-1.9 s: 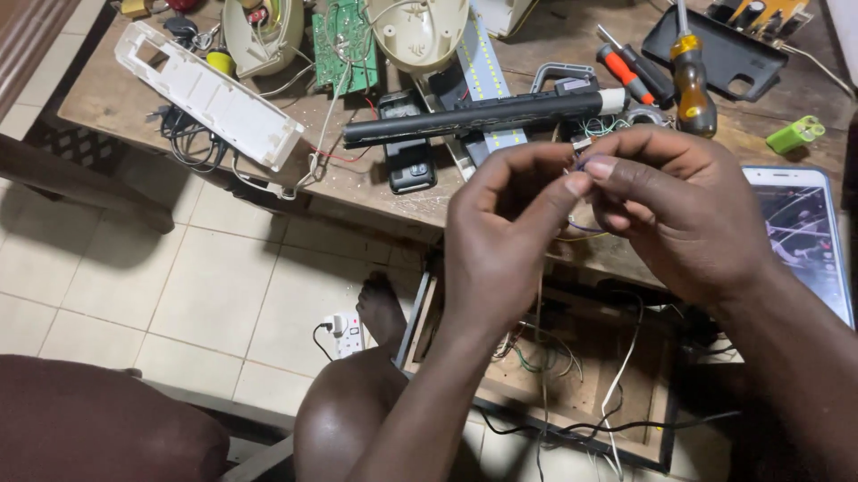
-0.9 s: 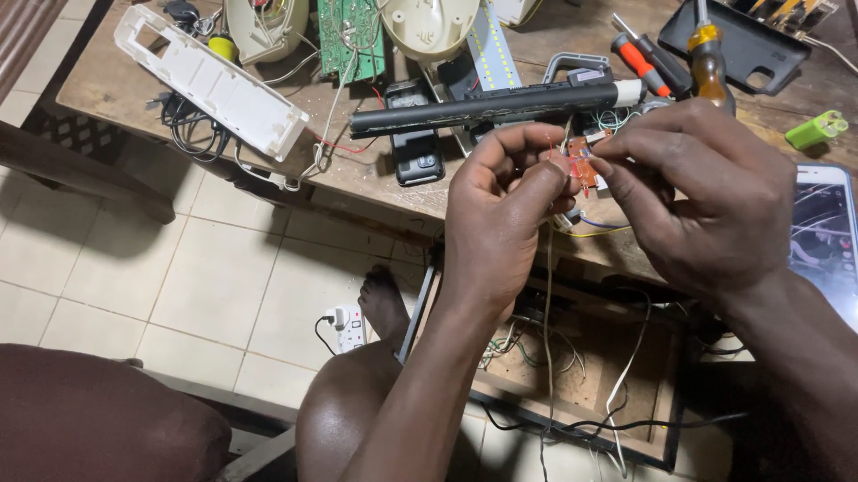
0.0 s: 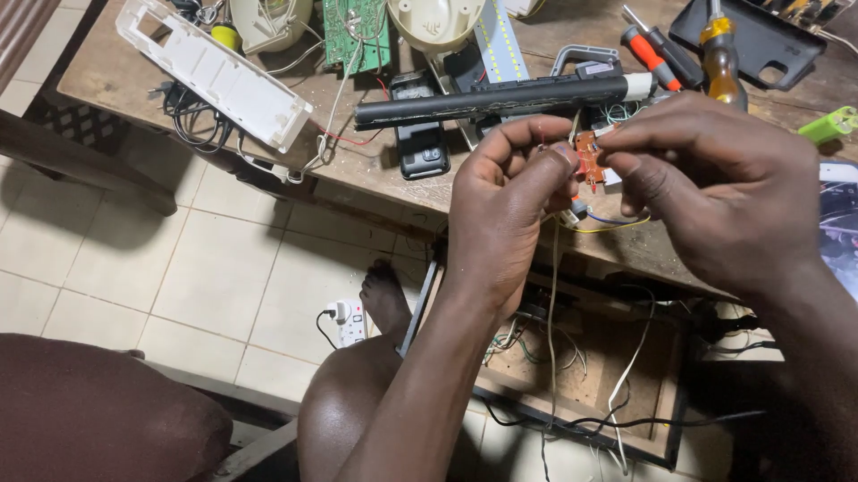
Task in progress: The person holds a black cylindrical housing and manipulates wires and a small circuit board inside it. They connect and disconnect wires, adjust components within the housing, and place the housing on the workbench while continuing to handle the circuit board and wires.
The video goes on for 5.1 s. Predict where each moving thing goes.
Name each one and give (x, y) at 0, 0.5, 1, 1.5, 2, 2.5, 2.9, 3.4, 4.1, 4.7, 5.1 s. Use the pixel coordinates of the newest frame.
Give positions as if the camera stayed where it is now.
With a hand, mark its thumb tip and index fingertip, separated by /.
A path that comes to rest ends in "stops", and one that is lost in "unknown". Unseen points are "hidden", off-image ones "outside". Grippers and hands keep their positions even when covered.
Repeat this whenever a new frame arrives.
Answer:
left hand: (569, 151)/(566, 131) (580, 159)/(583, 135) (590, 162)/(589, 140) (573, 160)/(570, 140) (587, 160)/(575, 133) (586, 158)/(580, 118) (590, 157)/(586, 123) (600, 159)/(598, 123) (603, 163)/(598, 124) (580, 149)/(577, 115) (590, 155)/(582, 119)
right hand: (611, 154)/(606, 141) (606, 184)/(596, 163) (609, 170)/(603, 162) (599, 165)/(603, 150) (600, 166)/(601, 169) (598, 175)/(610, 151) (601, 168)/(604, 161) (618, 176)/(622, 190) (617, 176)/(617, 188) (609, 152)/(615, 150) (598, 159)/(604, 161)

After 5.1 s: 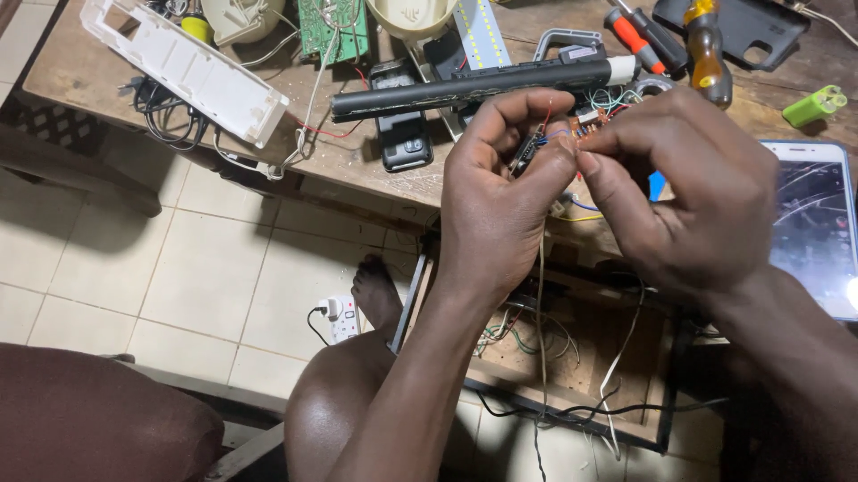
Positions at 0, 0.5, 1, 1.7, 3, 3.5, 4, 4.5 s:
left hand: (575, 141)/(566, 104) (570, 136)/(564, 104) (574, 140)/(564, 108) (573, 135)/(564, 118) (579, 138)/(583, 141) (566, 132)/(566, 138) (575, 138)/(574, 145) (571, 133)/(570, 118)
right hand: (583, 145)/(589, 147) (580, 159)/(590, 133) (585, 148)/(581, 157) (586, 131)/(592, 125) (609, 131)/(607, 161) (599, 129)/(605, 122) (600, 134)/(608, 133) (572, 170)/(584, 114)

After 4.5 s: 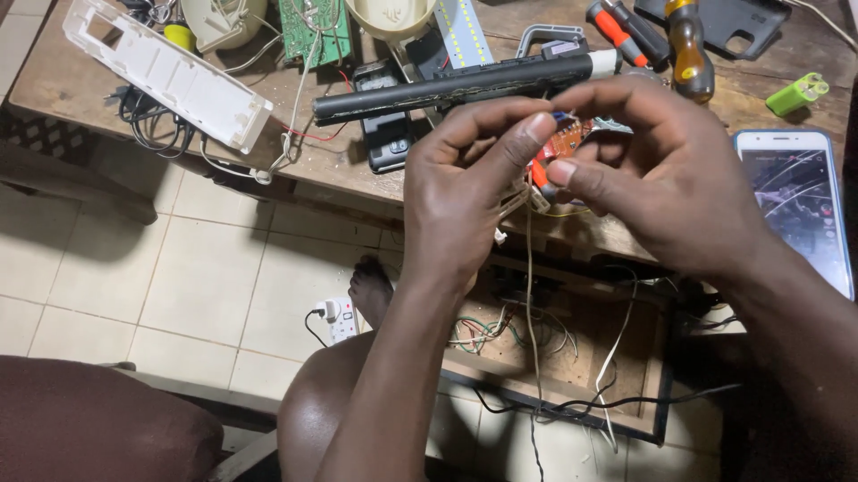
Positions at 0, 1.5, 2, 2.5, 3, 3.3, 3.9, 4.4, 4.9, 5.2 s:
black cylindrical housing with white tip: (465, 86) (465, 86) (465, 86) (465, 86) (465, 86) (460, 84) (459, 80) (541, 69) (551, 81) (574, 93)
small dark circuit board with short wires: hidden hidden outside (750, 54) (732, 74) (732, 77) (732, 77) hidden hidden hidden
left hand: (548, 129)/(548, 113) (353, 96)/(355, 117) (431, 113)/(428, 128) (440, 114)/(439, 126) (433, 106)/(434, 77) (431, 117)/(444, 69) (427, 94)/(445, 65) (485, 80)/(505, 56) (502, 86)/(527, 60) (520, 89)/(534, 58)
right hand: (554, 166)/(564, 109) (608, 104)/(615, 92) (769, 43)/(790, 5) (768, 49)/(781, 45) (747, 71)/(757, 64) (760, 56)/(771, 50) (784, 17)/(791, 25) (684, 79)/(707, 0) (653, 124)/(662, 41) (644, 148)/(632, 86)

